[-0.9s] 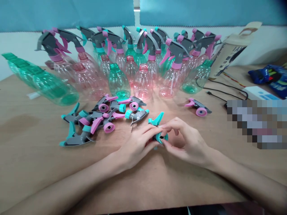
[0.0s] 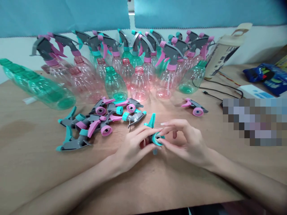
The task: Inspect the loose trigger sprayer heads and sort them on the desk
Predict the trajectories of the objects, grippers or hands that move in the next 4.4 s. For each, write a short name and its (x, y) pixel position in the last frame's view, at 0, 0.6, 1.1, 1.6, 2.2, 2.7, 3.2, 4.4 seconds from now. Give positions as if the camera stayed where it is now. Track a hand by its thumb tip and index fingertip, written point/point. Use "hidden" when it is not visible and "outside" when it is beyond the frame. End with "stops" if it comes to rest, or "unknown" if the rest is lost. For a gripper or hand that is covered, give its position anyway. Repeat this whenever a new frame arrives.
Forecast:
teal and gray trigger sprayer head: (155, 137) (154, 137) (154, 136) (190, 120) (188, 119) (189, 118) stops
teal and gray trigger sprayer head: (135, 118) (135, 118) (135, 118) (135, 118) (135, 118) (136, 118) (147, 128) (164, 120)
pink and gray trigger sprayer head: (132, 106) (132, 106) (132, 106) (132, 106) (132, 106) (132, 106) (132, 106) (129, 114)
left hand: (158, 146)/(162, 133) (155, 144)/(160, 134) (154, 143)/(160, 132) (188, 130)/(193, 124) (185, 124)/(184, 121) (129, 124)/(133, 116) (146, 140)/(148, 132) (133, 121)/(134, 125)
right hand: (162, 140)/(164, 126) (164, 147)/(159, 131) (179, 126)/(190, 107) (208, 86)/(210, 77) (179, 104)/(176, 101) (172, 114)/(169, 114) (162, 129)/(159, 120) (169, 121)/(168, 111)

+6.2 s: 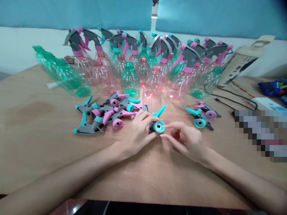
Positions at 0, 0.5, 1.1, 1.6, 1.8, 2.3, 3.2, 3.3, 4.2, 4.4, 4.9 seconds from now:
left hand: (161, 130)/(161, 124) (160, 130)/(158, 123) (162, 131)/(162, 123) (159, 132)/(163, 125) (161, 133)/(164, 126) (162, 134)/(165, 128) (160, 131)/(162, 124) (160, 131)/(162, 124) (159, 131)/(161, 122) (160, 131)/(161, 121) (159, 133)/(163, 126)
right hand: (166, 137)/(165, 129) (158, 142)/(158, 125) (161, 135)/(161, 126) (160, 137)/(161, 129) (160, 138)/(161, 130) (159, 138)/(162, 132) (168, 128)/(171, 127) (170, 126)/(172, 121) (172, 127)/(165, 126) (174, 124)/(165, 127) (155, 134)/(169, 153)

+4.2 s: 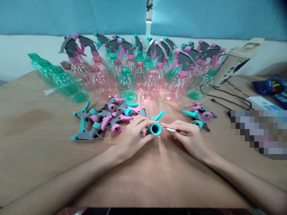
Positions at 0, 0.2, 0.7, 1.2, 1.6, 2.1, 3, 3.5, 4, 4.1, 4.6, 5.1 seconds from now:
teal and gray trigger sprayer head: (154, 127) (154, 127) (156, 131) (157, 134) (153, 132) stops
left hand: (158, 135)/(159, 126) (158, 135)/(159, 125) (157, 137)/(161, 130) (160, 145)/(160, 132) (153, 140)/(157, 130) (153, 139)/(158, 126) (155, 138)/(161, 130) (154, 138)/(161, 128) (153, 136)/(161, 127) (154, 137)/(161, 127) (154, 138)/(163, 122) (152, 136)/(159, 124)
right hand: (170, 131)/(163, 129) (171, 128)/(163, 130) (153, 139)/(167, 157) (155, 123)/(167, 131) (157, 125)/(158, 126) (158, 133)/(155, 132) (159, 136)/(155, 132) (158, 134)/(157, 132) (156, 131)/(154, 132) (159, 131)/(155, 132) (164, 134)/(157, 133) (161, 143)/(155, 138)

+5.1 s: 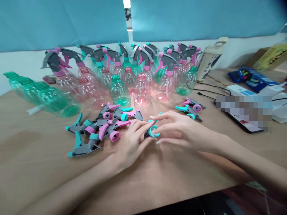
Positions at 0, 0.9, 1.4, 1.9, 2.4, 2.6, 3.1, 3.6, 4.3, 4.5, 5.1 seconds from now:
teal and gray trigger sprayer head: (152, 131) (190, 123) (228, 107) (209, 117) (206, 117) stops
pink and gray trigger sprayer head: (137, 116) (137, 116) (137, 116) (137, 116) (137, 116) (137, 118) (143, 124) (151, 135) (152, 133) (151, 136) (145, 129)
left hand: (151, 136)/(156, 123) (150, 136)/(149, 128) (168, 132)/(171, 132) (177, 128)/(178, 128) (162, 132)/(163, 132) (141, 127)/(138, 118) (139, 131)/(138, 124) (150, 140)/(149, 128) (150, 140)/(149, 129) (153, 142)/(152, 127) (147, 135)/(147, 124)
right hand: (161, 141)/(154, 137) (197, 129)/(192, 119) (228, 109)/(226, 102) (204, 130)/(204, 115) (189, 131)/(188, 110) (168, 135)/(164, 117) (149, 142)/(143, 121) (150, 144)/(146, 135) (152, 139)/(151, 132) (153, 141)/(152, 134) (151, 143)/(150, 127)

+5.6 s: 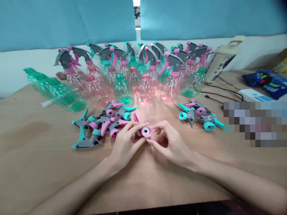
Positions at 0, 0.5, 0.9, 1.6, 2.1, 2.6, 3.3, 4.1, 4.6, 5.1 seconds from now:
pink and gray trigger sprayer head: (144, 131) (144, 131) (144, 132) (146, 134) (148, 135) (148, 134) (148, 132) (149, 134) (151, 135) (152, 137)
left hand: (145, 136)/(148, 126) (145, 136)/(148, 125) (144, 135)/(148, 126) (146, 138)/(151, 126) (147, 139)/(153, 128) (146, 137)/(153, 128) (150, 139)/(154, 133) (150, 142)/(156, 135) (152, 144)/(156, 139) (154, 146)/(156, 144)
right hand: (151, 142)/(153, 132) (152, 143)/(147, 133) (152, 147)/(146, 132) (152, 145)/(148, 134) (152, 147)/(149, 135) (152, 145)/(148, 138) (153, 141)/(149, 141) (156, 141)/(150, 140) (158, 140)/(153, 142) (160, 142)/(155, 144)

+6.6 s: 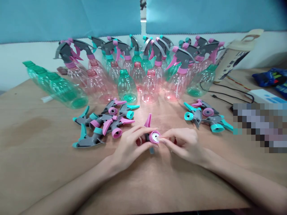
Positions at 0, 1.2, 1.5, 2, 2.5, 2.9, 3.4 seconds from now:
right hand: (161, 141)/(160, 141) (161, 145)/(157, 137) (159, 144)/(157, 139) (163, 142)/(157, 138) (160, 143)/(154, 137) (161, 141)/(158, 141) (164, 143)/(161, 140)

